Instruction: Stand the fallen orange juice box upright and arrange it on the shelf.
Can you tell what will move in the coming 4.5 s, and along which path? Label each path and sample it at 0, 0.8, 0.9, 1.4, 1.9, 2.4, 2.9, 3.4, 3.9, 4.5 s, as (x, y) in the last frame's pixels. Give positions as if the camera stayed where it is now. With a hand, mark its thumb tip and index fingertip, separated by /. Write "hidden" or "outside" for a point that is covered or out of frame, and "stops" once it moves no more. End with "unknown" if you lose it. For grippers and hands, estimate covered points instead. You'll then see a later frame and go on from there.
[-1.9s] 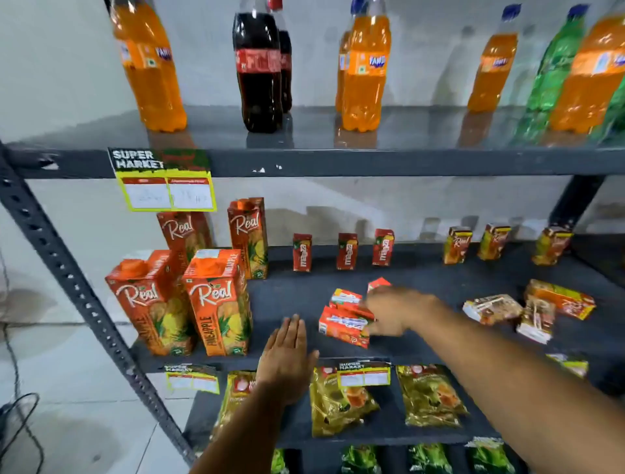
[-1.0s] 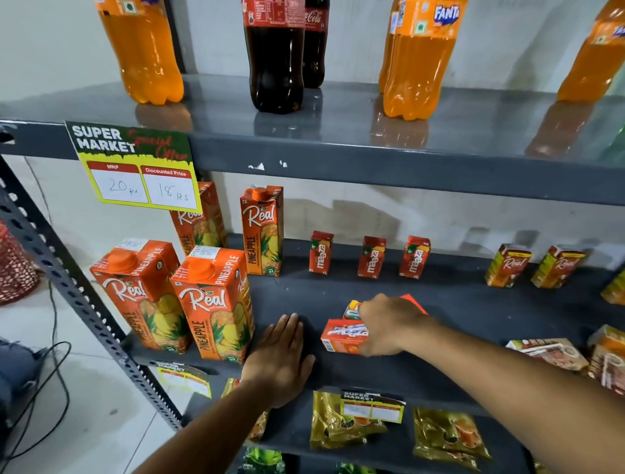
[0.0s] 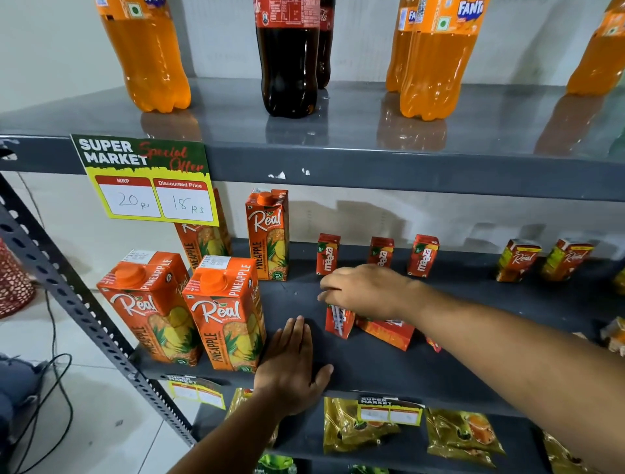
orange Maaza juice box: (387, 331) (387, 331) (387, 331) (383, 323) (396, 311) (392, 316) (386, 314) stops
orange Maaza juice box: (433, 343) (433, 343) (433, 343) (433, 343) (433, 343) (433, 343) (433, 343) (433, 343) (444, 310) (447, 315)
right hand: (340, 301)/(330, 300) (363, 292)/(382, 287) (392, 333)/(406, 316) (377, 329)/(381, 307) (367, 321)/(407, 293) (407, 308)/(379, 290) (407, 316)/(380, 269) (417, 315)/(415, 275) (445, 319)/(443, 297) (459, 303)/(424, 285)

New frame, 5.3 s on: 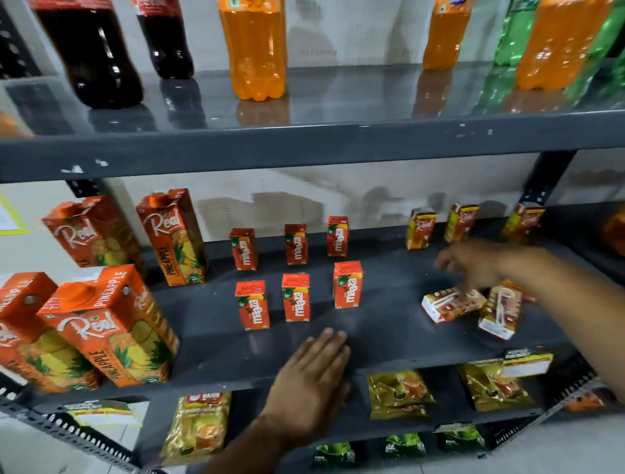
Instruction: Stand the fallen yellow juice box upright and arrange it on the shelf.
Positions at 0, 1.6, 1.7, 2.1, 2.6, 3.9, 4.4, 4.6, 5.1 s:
small yellow Real juice box: (452, 304) hidden (448, 273) stops
small yellow Real juice box: (522, 291) (522, 291) (522, 291) (515, 282) (538, 266) (608, 250) stops
small yellow Real juice box: (500, 311) (500, 311) (500, 311) (500, 311) (500, 311) (500, 311) (495, 275) (490, 277) (496, 288)
left hand: (347, 382)/(346, 349) (417, 340)/(394, 307) (429, 332)/(406, 300) (447, 323)/(413, 298) (443, 322)/(413, 297) (437, 322)/(413, 296) stops

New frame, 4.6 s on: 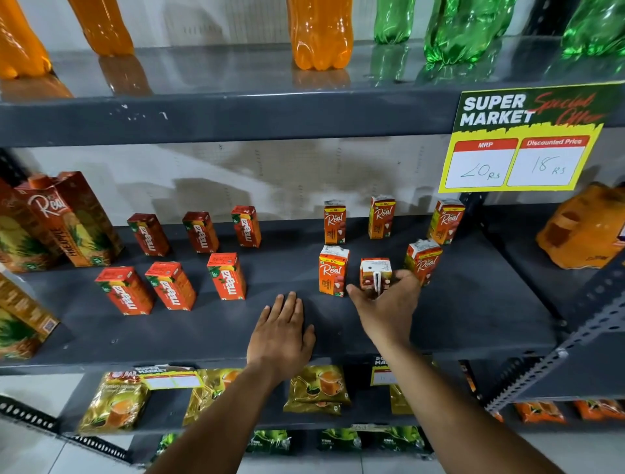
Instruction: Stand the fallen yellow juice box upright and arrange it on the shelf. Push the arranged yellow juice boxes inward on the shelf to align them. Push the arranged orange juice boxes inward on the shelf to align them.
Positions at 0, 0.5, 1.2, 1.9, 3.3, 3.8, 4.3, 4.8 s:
small yellow Real juice box: (333, 271) (333, 271) (333, 271) (337, 275) (389, 315) (392, 321) stops
small yellow Real juice box: (422, 261) (422, 261) (424, 266) (423, 265) (461, 311) (463, 312) (463, 312) hidden
small yellow Real juice box: (375, 278) (378, 289) (381, 275) (381, 275) (424, 315) (428, 313) (428, 313) hidden
left hand: (311, 320)/(298, 292) (311, 322)/(298, 293) (311, 322)/(298, 293) (347, 301)/(336, 270) (418, 344)/(387, 314) (387, 368)/(330, 299) (151, 309)/(93, 292) (136, 312)/(135, 266)
right hand: (351, 286)/(394, 272) (375, 281)/(362, 256) (421, 248)/(396, 202) (415, 294)/(415, 268) (429, 345)/(425, 316) (492, 368)/(512, 316) (291, 368)/(285, 335) (223, 299)/(229, 266)

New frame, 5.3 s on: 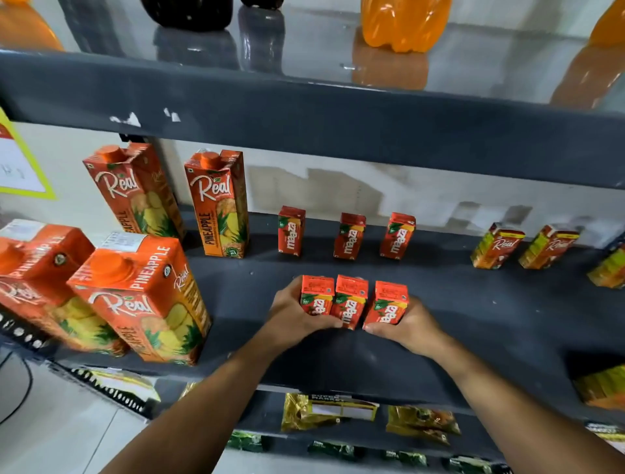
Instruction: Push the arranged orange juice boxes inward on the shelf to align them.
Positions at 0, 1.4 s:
orange Maaza juice box: (316, 296) (315, 347)
orange Maaza juice box: (349, 301) (353, 353)
orange Maaza juice box: (387, 306) (390, 354)
left hand: (339, 328)/(321, 289) (339, 390)/(323, 339)
right hand: (365, 334)/(369, 309) (359, 388)/(361, 348)

